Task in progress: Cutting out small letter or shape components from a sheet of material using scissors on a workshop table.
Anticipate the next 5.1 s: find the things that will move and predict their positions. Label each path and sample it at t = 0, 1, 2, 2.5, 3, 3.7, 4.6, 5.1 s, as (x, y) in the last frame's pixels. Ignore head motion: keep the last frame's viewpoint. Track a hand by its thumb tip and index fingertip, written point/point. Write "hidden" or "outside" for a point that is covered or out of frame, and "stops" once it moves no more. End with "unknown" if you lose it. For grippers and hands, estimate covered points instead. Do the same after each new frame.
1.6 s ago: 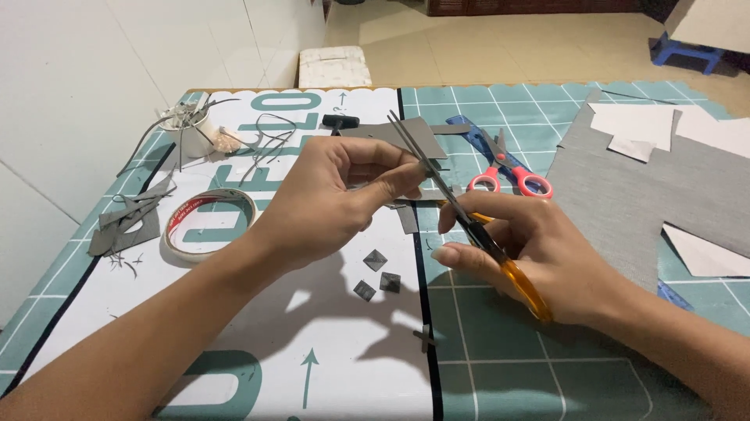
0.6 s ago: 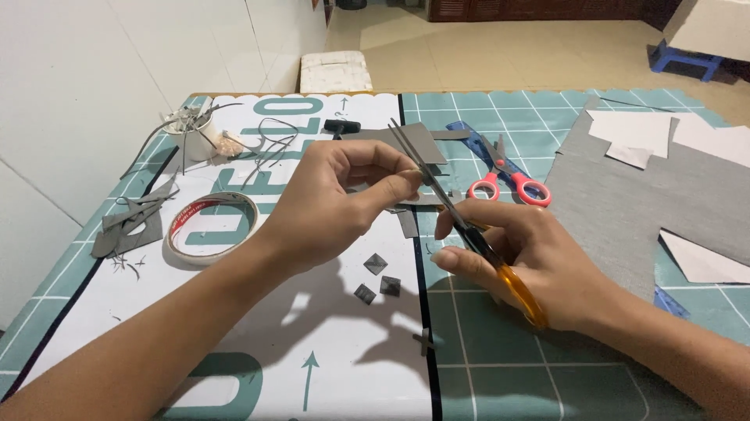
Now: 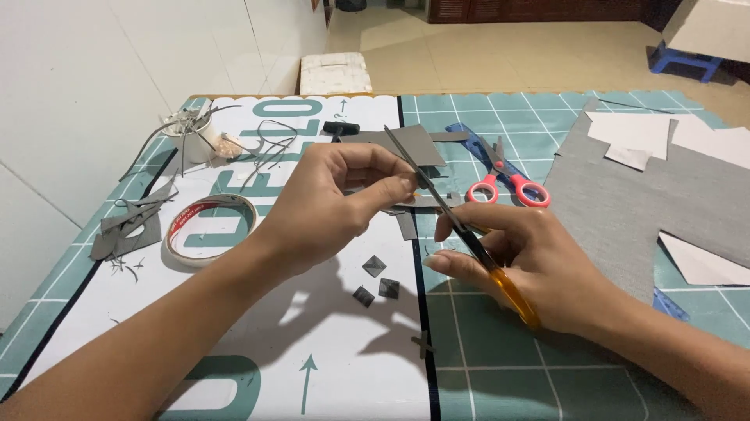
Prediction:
orange-handled scissors: (462, 232) (499, 181) (521, 163) (521, 164) (520, 164) (515, 173) (506, 176) (500, 183)
small gray U-shaped cutout: (422, 180) (446, 180) (446, 180) (448, 189) (431, 326) (430, 327) (443, 345) (445, 350)
left hand: (412, 184)/(417, 185) (384, 205)/(387, 215) (443, 188)/(436, 179) (443, 189)/(439, 179) (422, 322)/(409, 323) (429, 327)/(436, 325) (456, 333)/(459, 334) (462, 348)/(451, 343)
right hand: (430, 263)/(441, 255) (464, 207)/(462, 202) (490, 168)/(491, 161) (490, 171)/(489, 163) (480, 175)/(495, 185) (485, 191)/(488, 179) (477, 201)/(479, 184) (464, 201)/(475, 203)

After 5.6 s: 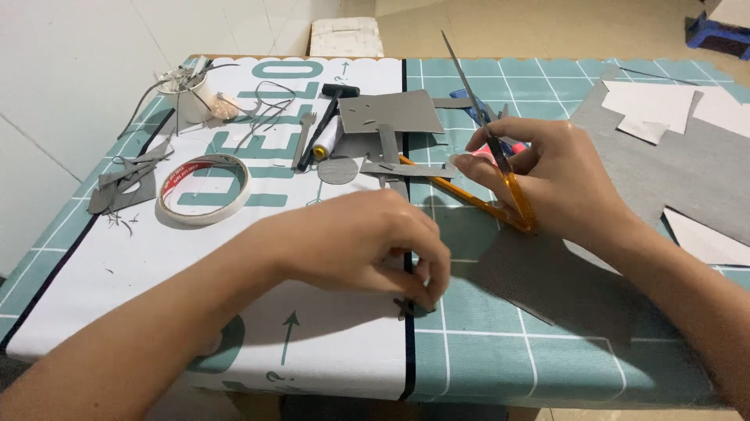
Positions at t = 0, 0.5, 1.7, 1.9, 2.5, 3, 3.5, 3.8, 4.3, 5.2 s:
orange-handled scissors: (493, 145) (492, 147) (483, 161) (478, 157) (449, 196) (450, 194) (453, 195) (453, 197) (453, 202) (471, 182)
small gray square piece: (360, 234) (360, 234) (360, 234) (396, 116) (406, 120) (405, 129) (406, 130) (404, 132) (404, 138) (418, 158)
left hand: (426, 304)/(428, 307) (443, 289)/(438, 282) (365, 224)/(361, 222) (391, 129)/(377, 127) (390, 128)/(398, 129) (392, 135)/(391, 138) (391, 136)/(393, 141) (392, 139)/(397, 142) (393, 145)/(395, 144) (409, 160)/(400, 161)
right hand: (456, 163)/(469, 168) (454, 165)/(469, 169) (445, 185)/(462, 185) (442, 185)/(455, 179) (416, 220)/(408, 202) (416, 212)/(417, 214) (419, 219)/(422, 217) (419, 221)/(426, 220) (417, 225)/(429, 233) (433, 200)/(428, 205)

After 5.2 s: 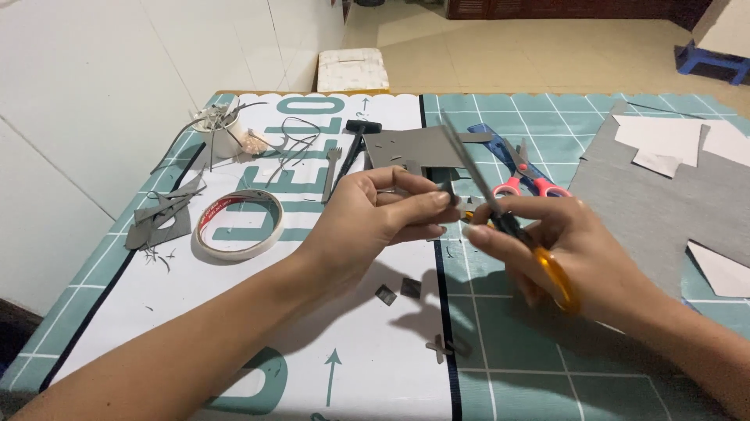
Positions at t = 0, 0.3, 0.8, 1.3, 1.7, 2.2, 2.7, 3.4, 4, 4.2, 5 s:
orange-handled scissors: (505, 220) (497, 228) (512, 206) (522, 188) (530, 180) (499, 237) stops
small gray square piece: (448, 194) (437, 185) (440, 189) (470, 232) (470, 222) (445, 170) (449, 179) stops
left hand: (448, 201)/(436, 200) (430, 188)/(439, 179) (437, 188)/(432, 153) (470, 232)/(470, 210) (462, 227)/(470, 225) (438, 173)/(441, 183) (442, 186)/(442, 192) stops
right hand: (470, 238)/(461, 241) (462, 248)/(459, 251) (476, 238)/(467, 209) (481, 237)/(474, 201) (486, 226)/(482, 188) (469, 262)/(469, 252) (459, 265)/(459, 250) (461, 265)/(454, 245) (457, 264)/(452, 245) (457, 260)/(451, 246) (459, 263)/(457, 251)

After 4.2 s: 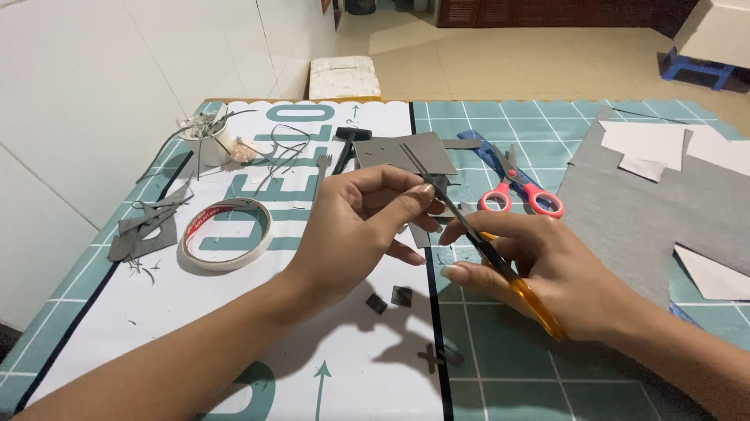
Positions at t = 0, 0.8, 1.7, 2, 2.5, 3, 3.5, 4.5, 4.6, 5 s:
small gray square piece: (437, 185) (435, 186) (437, 187) (439, 192) (439, 185) (435, 183) (438, 187) (433, 200) stops
right hand: (445, 268)/(440, 254) (447, 271)/(446, 259) (467, 262)/(449, 268) (454, 269)/(446, 264) (448, 266)/(443, 259) (453, 260)/(429, 242) (449, 265)/(434, 254) (439, 270)/(446, 274) (439, 273)/(449, 278) (451, 260)/(452, 261)

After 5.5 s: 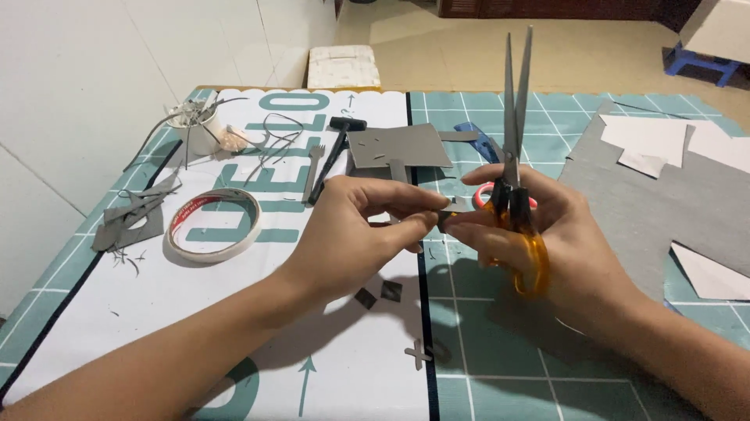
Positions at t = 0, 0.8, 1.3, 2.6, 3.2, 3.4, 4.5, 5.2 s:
orange-handled scissors: (512, 185) (503, 192) (476, 233) (471, 240) (472, 241) (477, 241) (515, 181) (503, 197)
small gray square piece: (444, 218) (439, 199) (412, 156) (419, 190) (421, 189) (418, 168) (449, 228) (441, 195)
left hand: (435, 218)/(449, 203) (430, 203)/(441, 195) (397, 160)/(396, 130) (410, 186)/(357, 174) (408, 185)/(361, 172) (404, 173)/(379, 151) (442, 225)/(447, 192) (437, 209)/(444, 205)
right hand: (462, 231)/(462, 185) (455, 229)/(447, 183) (440, 257)/(424, 239) (434, 270)/(436, 259) (438, 270)/(434, 258) (447, 265)/(435, 253) (469, 229)/(467, 187) (461, 227)/(451, 200)

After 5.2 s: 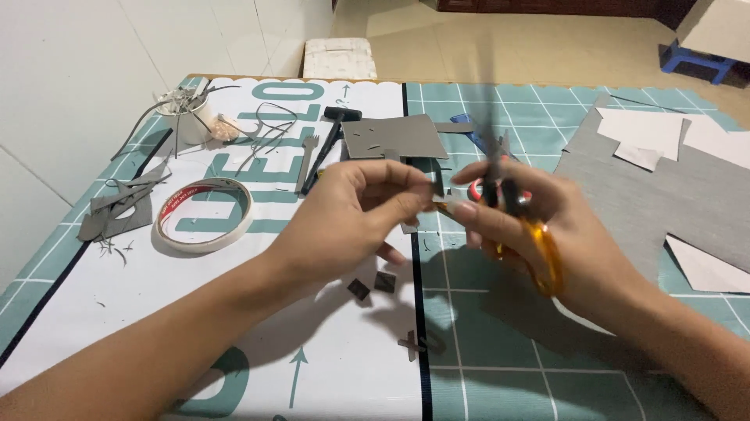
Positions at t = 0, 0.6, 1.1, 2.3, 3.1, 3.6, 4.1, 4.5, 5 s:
orange-handled scissors: (499, 187) (463, 225) (464, 225) (467, 228) (465, 227) (465, 228) (527, 161) (513, 166) (522, 156)
small gray square piece: (436, 185) (427, 165) (427, 169) (428, 169) (425, 167) (425, 172) (424, 166) (452, 227) (421, 240)
left hand: (432, 198)/(439, 195) (422, 171)/(428, 175) (423, 173)/(431, 177) (423, 176)/(430, 181) (419, 175)/(431, 178) (425, 180)/(434, 180) (420, 180)/(425, 182) (445, 235)/(448, 237) (417, 237)/(415, 243)
right hand: (456, 217)/(447, 190) (427, 243)/(421, 237) (425, 244)/(422, 237) (431, 246)/(425, 241) (427, 251)/(436, 248) (427, 250)/(433, 248) (480, 196)/(476, 159) (462, 220)/(461, 175) (473, 206)/(476, 163)

